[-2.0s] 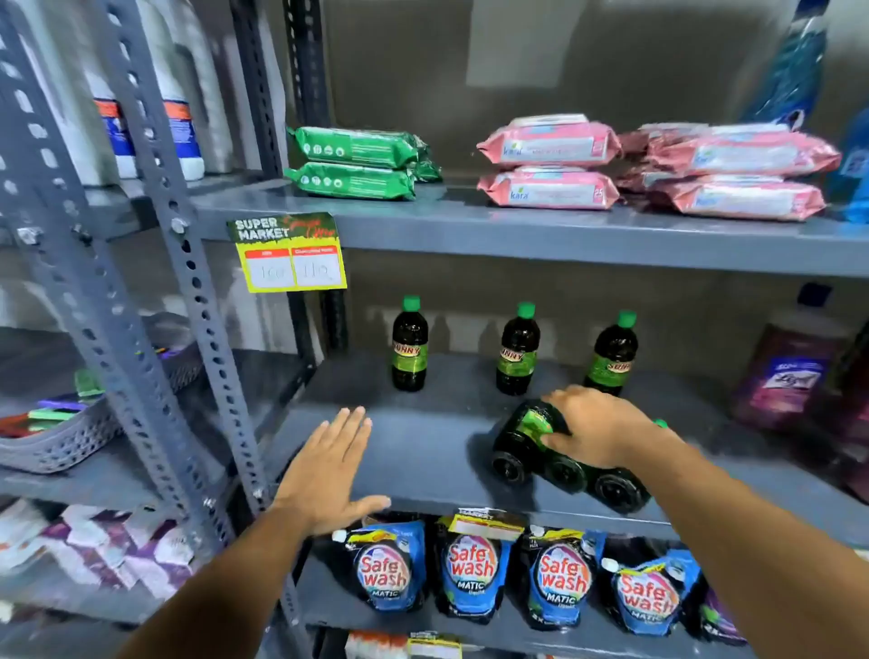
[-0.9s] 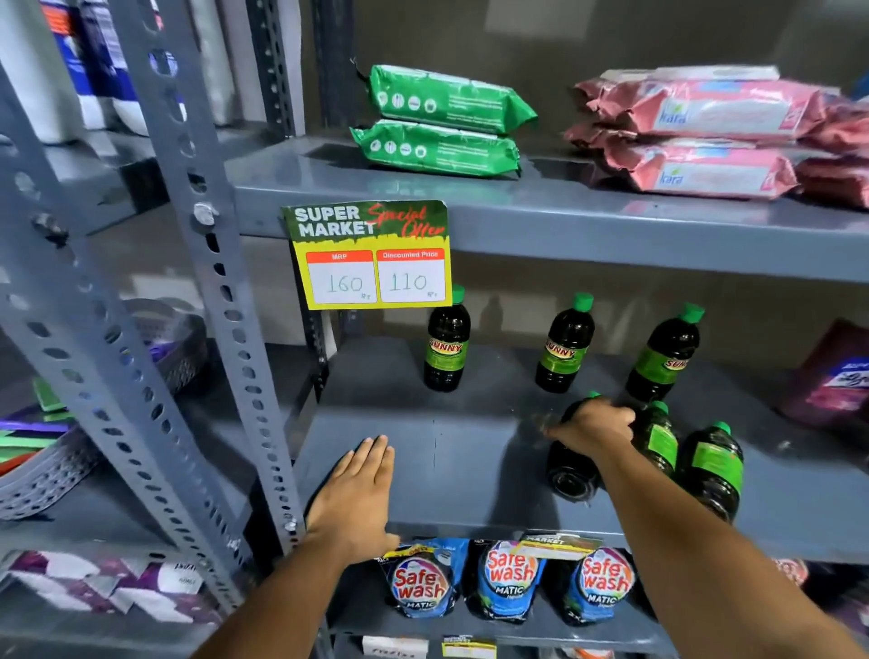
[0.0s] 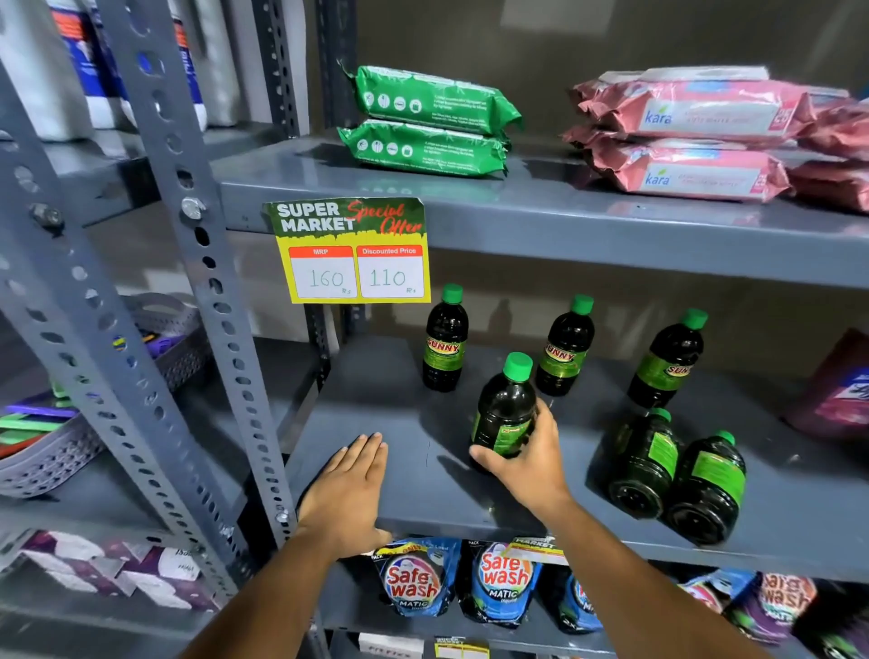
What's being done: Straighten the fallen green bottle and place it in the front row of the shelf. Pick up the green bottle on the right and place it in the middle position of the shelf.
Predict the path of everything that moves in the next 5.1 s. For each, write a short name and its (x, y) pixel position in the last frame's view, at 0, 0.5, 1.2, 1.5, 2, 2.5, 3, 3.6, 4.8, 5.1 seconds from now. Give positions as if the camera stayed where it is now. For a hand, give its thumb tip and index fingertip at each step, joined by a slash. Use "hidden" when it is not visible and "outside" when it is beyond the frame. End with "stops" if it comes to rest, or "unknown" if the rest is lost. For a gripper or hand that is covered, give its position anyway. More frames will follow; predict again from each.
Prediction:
dark bottle with green cap and label: (504, 413) (497, 418) (475, 424) (467, 423) (455, 423) (449, 427) stops
dark bottle with green cap and label: (645, 465) (645, 465) (645, 465) (645, 465) (645, 465) (645, 465) (645, 465) (608, 421) (601, 430) (598, 430)
right hand: (470, 453)/(517, 397) (473, 471)/(503, 422) (451, 476)/(475, 436) (440, 475)/(476, 436) (426, 475)/(464, 436) (423, 482)/(459, 438) (595, 424)/(660, 414) (592, 420)/(638, 390) (562, 469)/(601, 439) (562, 471)/(601, 441)

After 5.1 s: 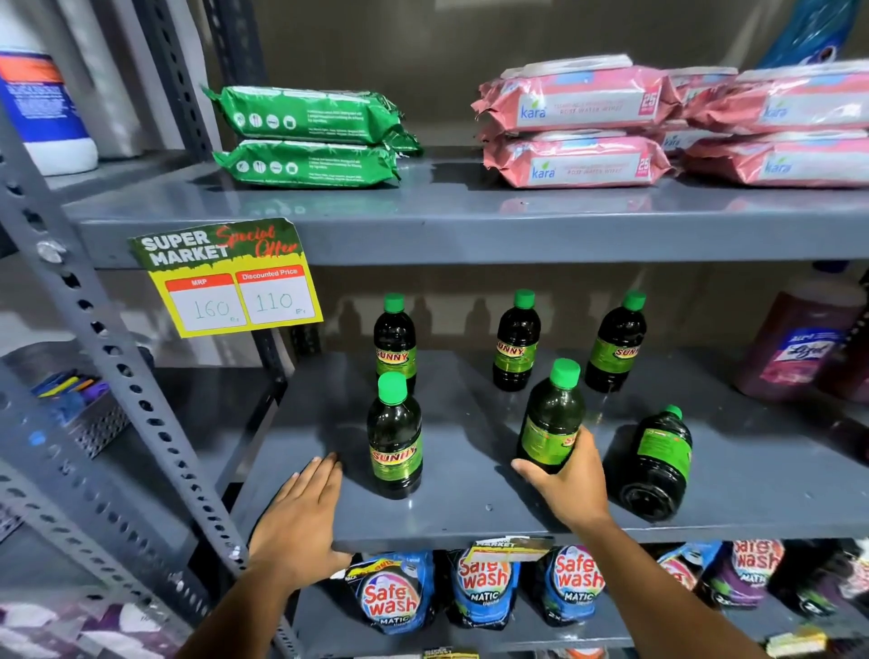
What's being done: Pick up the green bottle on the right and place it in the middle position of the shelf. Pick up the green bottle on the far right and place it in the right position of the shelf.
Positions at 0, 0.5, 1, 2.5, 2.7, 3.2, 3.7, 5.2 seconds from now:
dark bottle with green cap and label: (657, 465) (657, 465) (657, 465) (670, 426) (666, 423) (661, 419) (668, 427) (657, 440)
right hand: (518, 467)/(554, 432) (519, 470)/(546, 435) (533, 453)/(582, 411) (651, 471)/(673, 427) (629, 460)/(674, 436) (628, 467)/(678, 432) (636, 475)/(655, 459) (358, 488)/(414, 415)

